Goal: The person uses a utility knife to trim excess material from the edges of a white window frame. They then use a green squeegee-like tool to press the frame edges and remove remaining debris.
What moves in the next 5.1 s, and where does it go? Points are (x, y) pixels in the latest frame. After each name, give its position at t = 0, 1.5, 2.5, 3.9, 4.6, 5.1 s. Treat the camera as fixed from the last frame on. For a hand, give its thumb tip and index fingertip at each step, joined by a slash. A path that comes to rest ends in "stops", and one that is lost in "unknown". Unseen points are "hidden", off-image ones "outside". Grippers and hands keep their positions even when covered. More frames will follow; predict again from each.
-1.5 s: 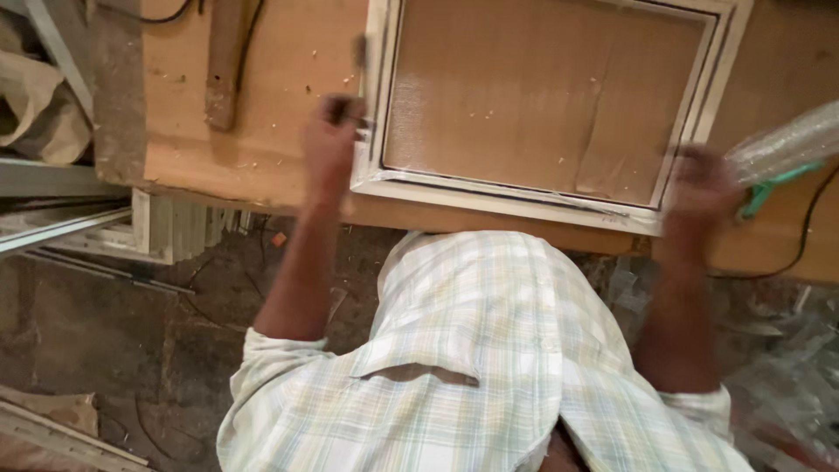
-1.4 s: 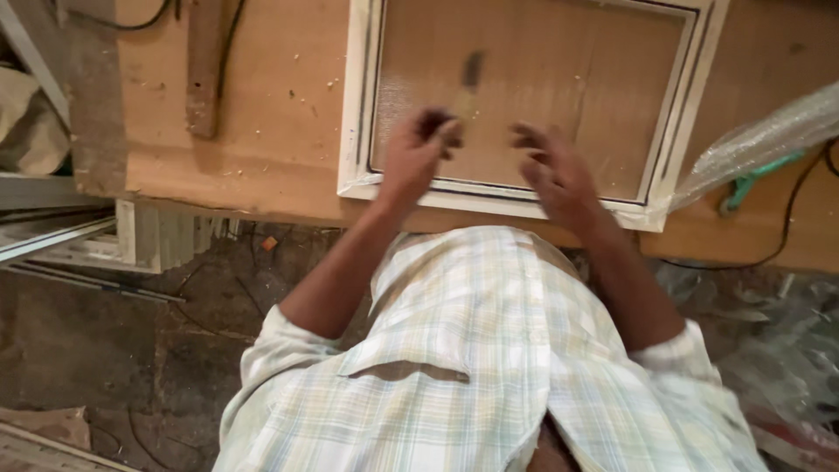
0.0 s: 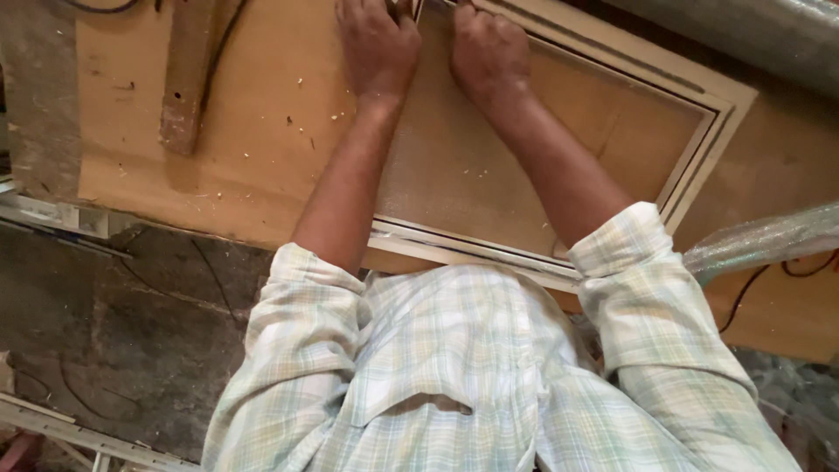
utility knife with dark blade: (452, 4) (496, 26) (457, 1) (466, 13) (513, 34) (572, 73)
left hand: (401, 2)/(384, 4) outside outside outside outside outside
right hand: (468, 25)/(467, 22) (515, 53)/(518, 46) (470, 29)/(476, 25) (487, 43)/(492, 27) (521, 68)/(524, 63) (572, 96)/(585, 71)

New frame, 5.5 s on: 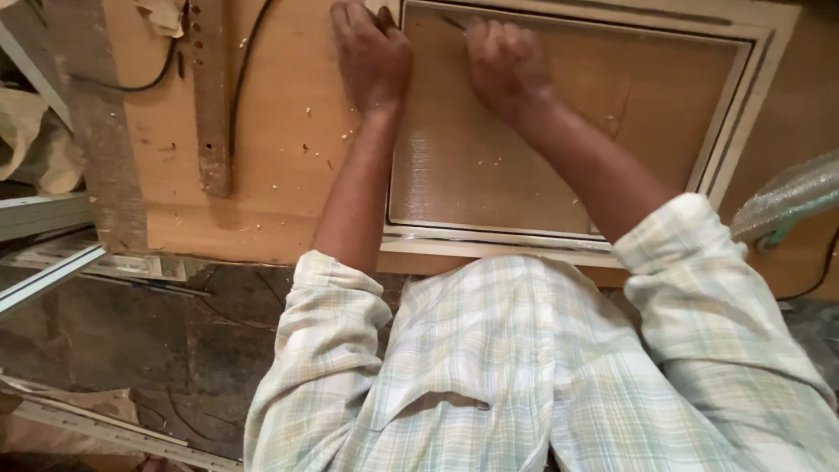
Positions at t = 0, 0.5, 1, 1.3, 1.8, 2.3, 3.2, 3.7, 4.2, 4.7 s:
utility knife with dark blade: (460, 26) (436, 13) (484, 37) (461, 32) (439, 5) (437, 6) (498, 28) (541, 85) (518, 88) (489, 10)
left hand: (384, 13)/(369, 18) (379, 18)/(362, 16) (384, 4)/(375, 19) (382, 2)/(369, 18) (380, 2)/(369, 17) (381, 1)/(370, 17) (384, 1)/(374, 19) (373, 20)/(367, 27) (369, 19)/(362, 24) outside/(393, 5)
right hand: (484, 44)/(485, 39) (467, 32)/(468, 17) (494, 53)/(507, 42) (473, 46)/(479, 25) (454, 22)/(451, 8) (454, 27)/(455, 22) (504, 32)/(509, 31) (542, 96)/(544, 100) (527, 90)/(528, 101) (493, 15)/(491, 44)

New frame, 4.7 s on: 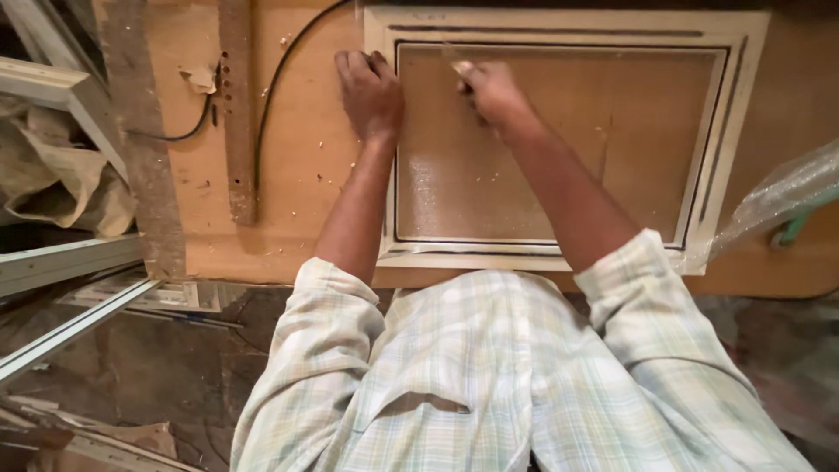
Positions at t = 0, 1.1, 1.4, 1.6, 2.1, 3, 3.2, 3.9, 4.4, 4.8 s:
utility knife with dark blade: (458, 64) (451, 52) (458, 45) (461, 47) (466, 55) (483, 50) (476, 46) (482, 55) (485, 60) (513, 61)
right hand: (461, 68)/(462, 93) (458, 46)/(458, 67) (470, 45)/(467, 63) (472, 44)/(472, 67) (470, 63)/(474, 69) (502, 68)/(502, 58) (499, 63)/(500, 59) (505, 68)/(511, 70) (513, 76)/(512, 62) (531, 83)/(533, 66)

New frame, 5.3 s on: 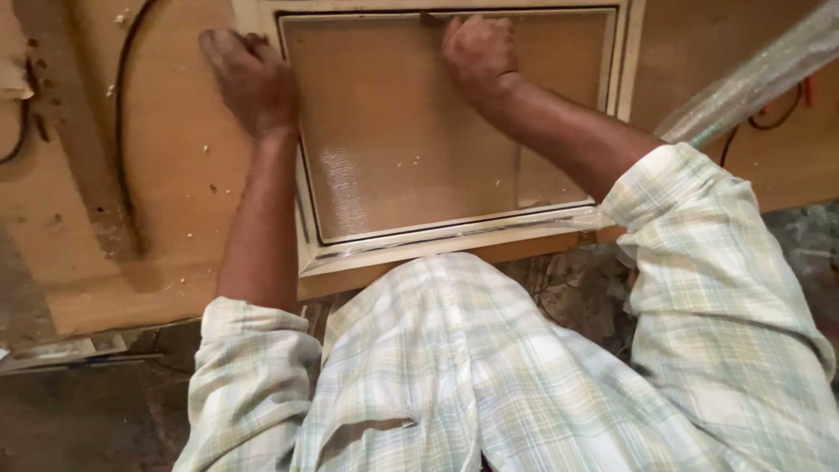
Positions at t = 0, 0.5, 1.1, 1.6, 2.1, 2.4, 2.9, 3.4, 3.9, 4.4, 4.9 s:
utility knife with dark blade: (438, 21) (461, 18) (432, 56) (359, 20) (378, 19) (371, 25) (375, 24) (427, 24) (468, 26) (529, 53) (460, 149)
left hand: (251, 36)/(245, 45) (246, 40)/(243, 52) (233, 38)/(228, 39) (248, 34)/(238, 38) (249, 37)/(242, 41) (245, 35)/(239, 45) (247, 36)/(240, 45) (254, 38)/(248, 48) (252, 39)/(246, 48) (248, 29)/(243, 41) (251, 20)/(244, 33)
right hand: (462, 41)/(462, 26) (486, 37)/(489, 24) (438, 61)/(441, 51) (382, 34)/(387, 35) (404, 38)/(407, 34) (399, 41)/(399, 31) (405, 40)/(406, 31) (456, 41)/(461, 34) (495, 48)/(498, 44) (526, 67)/(528, 75) (460, 160)/(465, 158)

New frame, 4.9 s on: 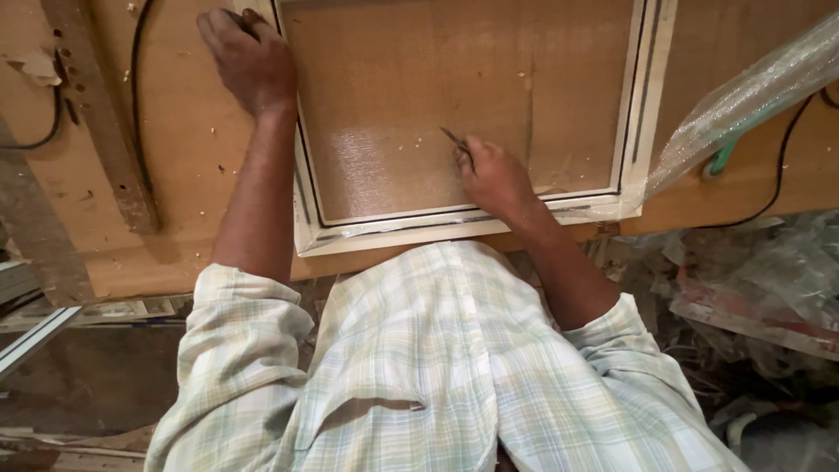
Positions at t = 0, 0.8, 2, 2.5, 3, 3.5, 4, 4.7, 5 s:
utility knife with dark blade: (459, 143) (402, 14) (398, 2) (395, 3) outside outside (316, 16) hidden hidden
left hand: (249, 14)/(242, 28) (254, 3)/(244, 9) (255, 10)/(247, 11) (257, 15)/(248, 18) (250, 17)/(238, 15) (254, 23)/(251, 28) stops
right hand: (459, 154)/(465, 152) (412, 26)/(417, 10) (420, 8)/(419, 3) (396, 13)/outside (376, 10)/outside (370, 7)/outside (332, 25)/(325, 0) (344, 26)/(324, 3) (351, 21)/(331, 1)

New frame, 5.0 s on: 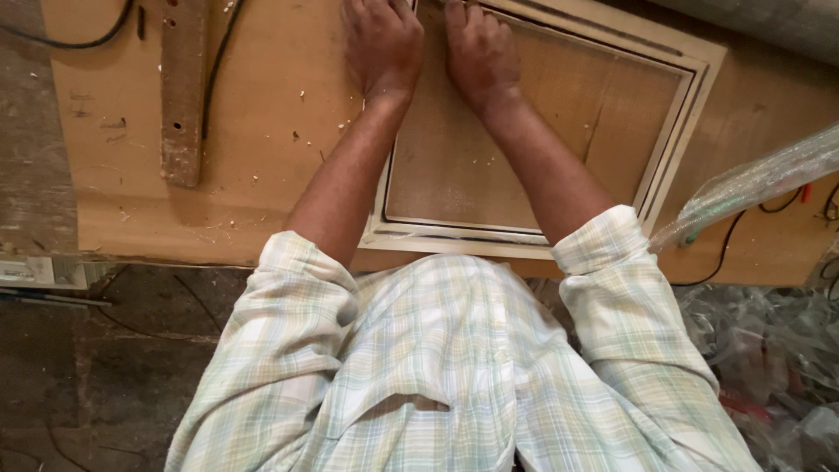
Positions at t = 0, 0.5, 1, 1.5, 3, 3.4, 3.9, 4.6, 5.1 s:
utility knife with dark blade: hidden hidden (462, 3) (484, 17) (522, 25) (523, 28) (547, 28) (567, 42) (567, 33)
right hand: (470, 27)/(461, 1) (468, 26)/outside (483, 35)/(485, 22) (487, 35)/(502, 27) (545, 41)/(546, 36) (543, 46)/(549, 46) (562, 51)/(564, 41) (567, 52)/(579, 35) (580, 45)/(579, 35)

